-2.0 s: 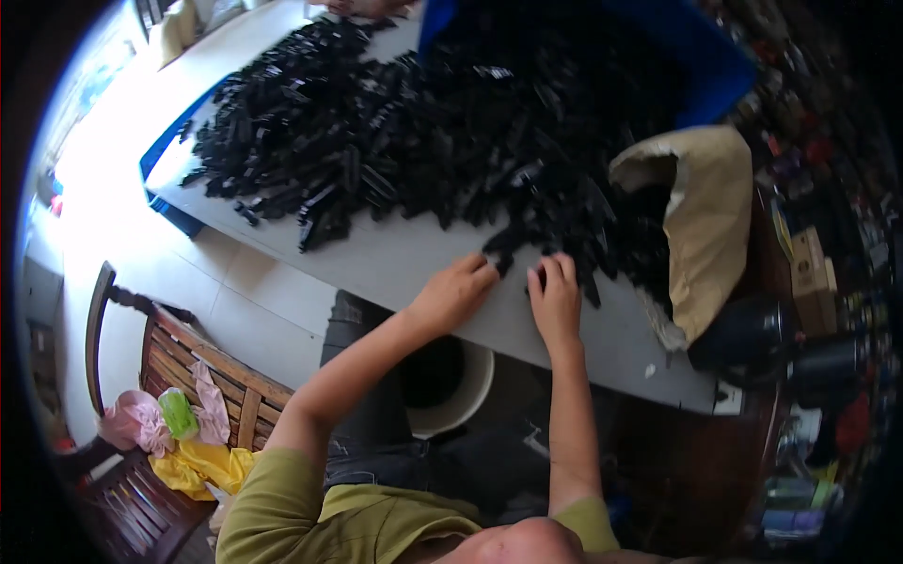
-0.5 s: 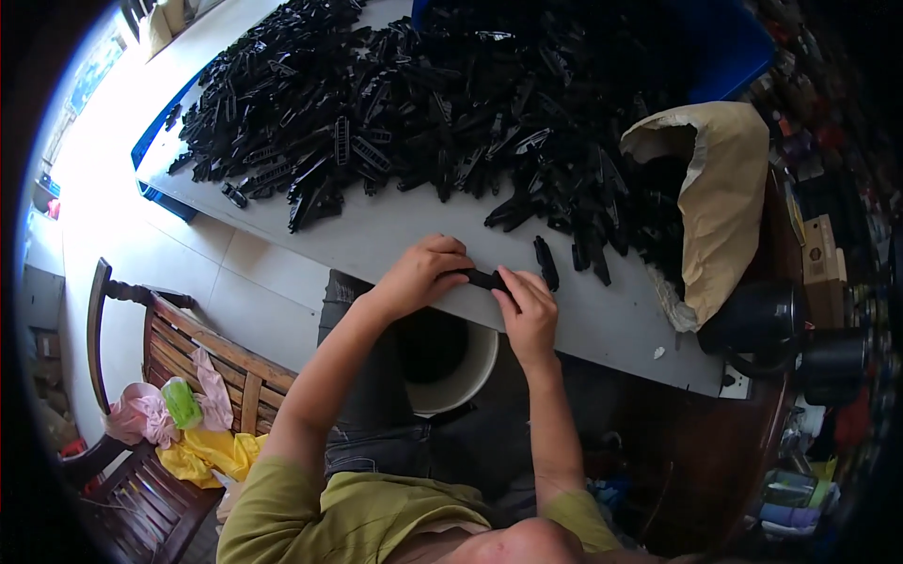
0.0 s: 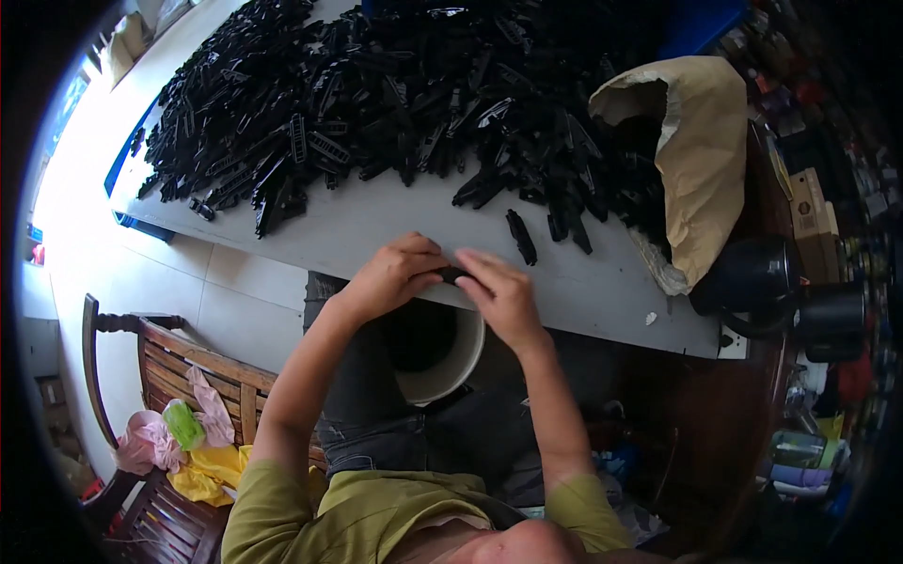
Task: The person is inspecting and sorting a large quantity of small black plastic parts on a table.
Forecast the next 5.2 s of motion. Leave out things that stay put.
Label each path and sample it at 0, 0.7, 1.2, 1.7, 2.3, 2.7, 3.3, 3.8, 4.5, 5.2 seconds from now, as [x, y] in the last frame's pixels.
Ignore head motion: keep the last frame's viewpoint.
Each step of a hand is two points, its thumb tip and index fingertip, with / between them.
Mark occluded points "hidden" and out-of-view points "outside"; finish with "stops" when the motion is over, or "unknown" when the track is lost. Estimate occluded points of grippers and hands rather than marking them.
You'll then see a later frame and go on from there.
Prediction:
long black plastic part: [521, 235] [502, 250] [478, 261] [470, 279] hidden hidden hidden hidden hidden hidden
small black plastic clip: hidden [576, 230] [513, 266] hidden hidden hidden hidden hidden hidden hidden
long black plastic part: hidden hidden hidden hidden [476, 184] [431, 234] [450, 266] [448, 267] [448, 268] hidden
small black plastic clip: hidden hidden hidden hidden [549, 227] [542, 249] [466, 234] [466, 234] [485, 269] hidden
left hand: [436, 283]/[446, 266] [486, 256]/[504, 239] [464, 268]/[475, 251] [450, 284]/[460, 269] [471, 191]/[468, 173] [421, 246]/[428, 224] [428, 272]/[429, 257] [430, 273]/[432, 258] [430, 275]/[432, 259] [464, 249]/[459, 226]
right hand: [469, 275]/[467, 250] [575, 230]/[573, 208] [507, 274]/[515, 250] [498, 271]/[503, 252] [543, 236]/[560, 212] [557, 251]/[548, 225] [487, 250]/[496, 231] [481, 236]/[483, 216] [482, 277]/[488, 260] [551, 204]/[562, 197]

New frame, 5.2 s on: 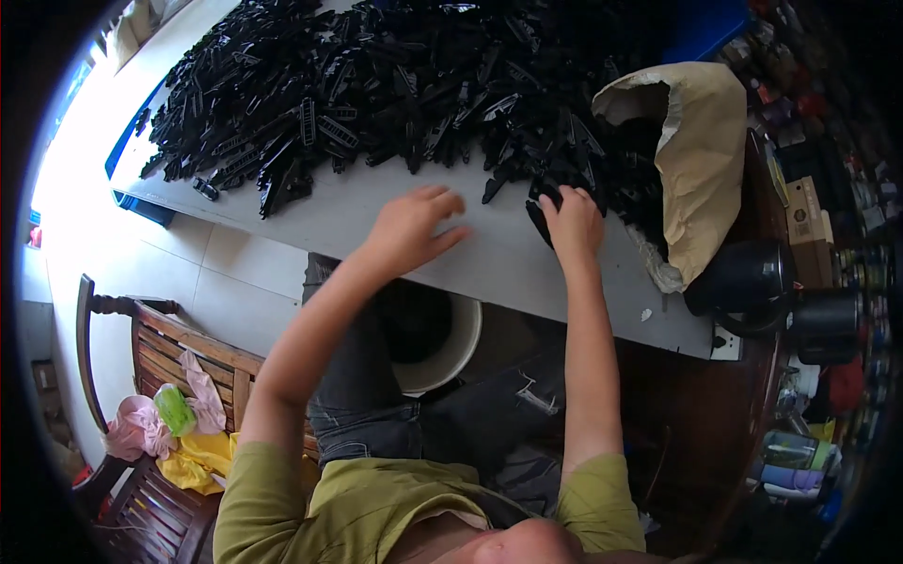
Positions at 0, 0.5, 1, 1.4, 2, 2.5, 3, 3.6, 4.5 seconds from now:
long black plastic part: [495, 186] [473, 225] [460, 255] [461, 258] hidden hidden hidden hidden hidden
small black plastic clip: hidden [527, 254] [497, 262] hidden hidden hidden hidden hidden hidden
long black plastic part: [540, 223] [540, 223] [540, 223] [540, 223] [543, 227] [504, 252] [486, 264] hidden hidden
small black plastic clip: hidden hidden hidden hidden hidden [536, 246] [519, 270] hidden hidden
long black plastic part: hidden hidden hidden hidden hidden [577, 217] [577, 217] [577, 217] [486, 258]
left hand: [462, 237]/[457, 215] [457, 245]/[467, 231] [448, 264]/[451, 248] [447, 271]/[455, 252] [521, 241]/[535, 222] [476, 261]/[494, 251] [472, 273]/[478, 257] [437, 295]/[436, 287] [466, 264]/[486, 243]
right hand: [547, 198]/[557, 191] [522, 255]/[531, 241] [491, 273]/[494, 249] [475, 270]/[478, 249] [552, 205]/[548, 190] [527, 250]/[528, 233] [511, 277]/[513, 255] [608, 220]/[622, 202] [564, 257]/[560, 225]

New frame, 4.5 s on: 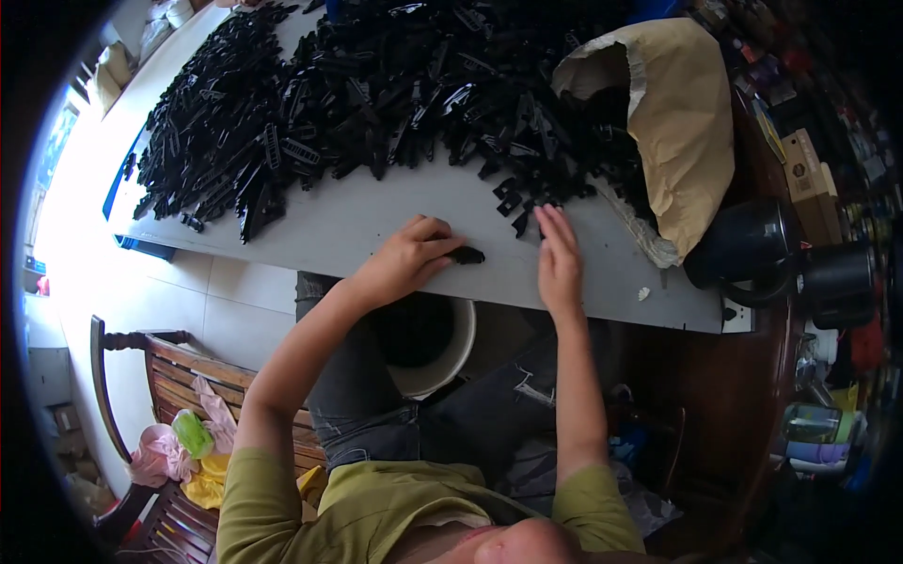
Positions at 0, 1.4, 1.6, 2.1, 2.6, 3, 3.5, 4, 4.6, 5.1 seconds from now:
long black plastic part: hidden hidden hidden hidden [408, 229] [423, 245] [429, 265] hidden hidden hidden
small black plastic clip: hidden hidden hidden [514, 246] [517, 248] [497, 250] [460, 270] hidden hidden hidden
long black plastic part: hidden hidden hidden hidden [359, 196] [367, 206] [367, 206] [381, 218] [435, 251] [434, 270]
small black plastic clip: hidden hidden hidden [502, 220] [502, 220] [502, 220] [502, 220] [496, 223] [464, 254] hidden
left hand: [445, 262]/[462, 239] [439, 269]/[448, 252] [440, 266]/[449, 252] [371, 179]/[377, 145] [393, 222]/[410, 197] [410, 263]/[413, 236] [414, 276]/[420, 254] [367, 221]/[373, 201] [418, 258]/[427, 238] [424, 276]/[427, 260]
right hand: [549, 242]/[539, 210] [472, 271]/[484, 255] [455, 272]/[468, 258] [513, 247]/[509, 231] [510, 250]/[512, 224] [485, 262]/[493, 241] [452, 278]/[448, 254] [508, 232]/[500, 212] [466, 260]/[474, 245] [461, 251]/[463, 235]

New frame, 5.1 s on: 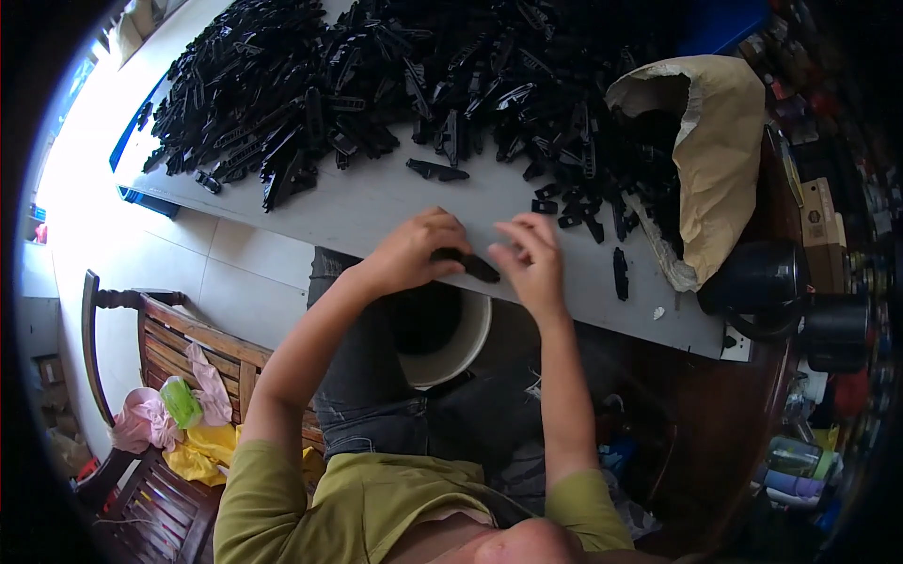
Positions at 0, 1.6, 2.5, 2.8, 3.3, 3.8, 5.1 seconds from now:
long black plastic part: [437, 171] [452, 219] [459, 227] [459, 226] [462, 229] [467, 238] [468, 242]
small black plastic clip: hidden [537, 212] [559, 212] [569, 212] [570, 213] [508, 250] hidden
left hand: [458, 268]/[464, 253] [460, 224]/[461, 209] [463, 233]/[466, 218] [463, 231]/[464, 217] [460, 236]/[464, 222] [457, 248]/[463, 228] [462, 164]/[473, 152]
right hand: [497, 248]/[502, 232] [535, 220]/[539, 203] unknown

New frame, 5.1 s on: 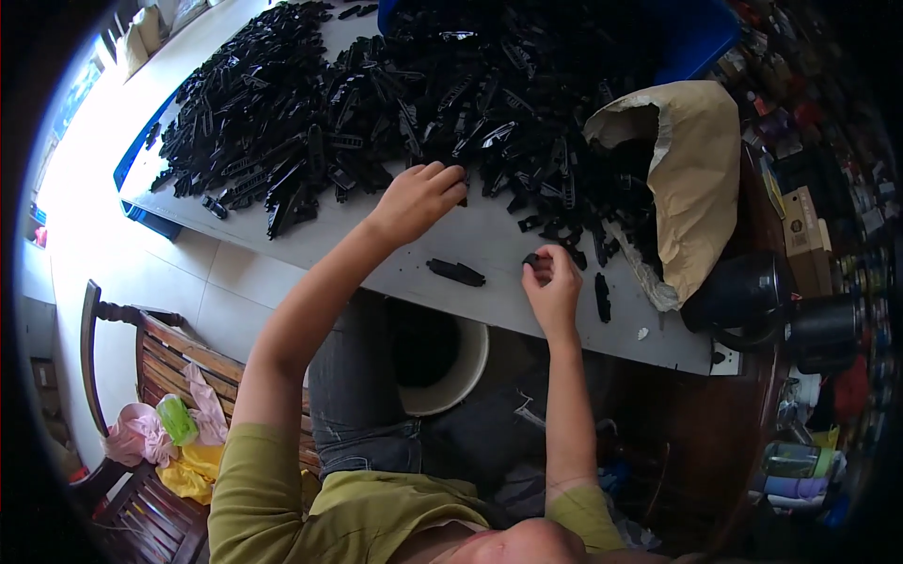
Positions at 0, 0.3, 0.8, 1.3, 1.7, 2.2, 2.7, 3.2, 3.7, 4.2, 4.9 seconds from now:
long black plastic part: [461, 190] [456, 222] [459, 242] [464, 237] [455, 269] hidden hidden hidden hidden hidden hidden
small black plastic clip: [532, 261] [513, 254] [490, 253] [492, 245] hidden hidden hidden hidden hidden hidden hidden
long black plastic part: [602, 298] [602, 298] [602, 298] [602, 298] [602, 298] [516, 286] [466, 271] [469, 287] [473, 286] stops
small black plastic clip: hidden hidden hidden hidden hidden hidden [582, 270] [503, 291] hidden hidden hidden
left hand: [450, 200]/[460, 189] [461, 226]/[457, 206] [453, 248]/[460, 232] [454, 247]/[461, 229] [444, 273]/[453, 258] [426, 330]/[434, 315] [452, 283]/[458, 265] [453, 298]/[462, 281] [457, 294]/[464, 276] [467, 290]/[473, 272] [470, 288]/[475, 272]
right hand: [526, 267]/[535, 254] [516, 262]/[526, 256] [492, 262]/[498, 249] [473, 251]/[475, 236] [618, 297]/[623, 289] [539, 295]/[550, 278] [576, 269]/[583, 257] [497, 298]/[503, 278] [498, 284]/[502, 271] [568, 256]/[573, 237] [561, 258]/[572, 247]

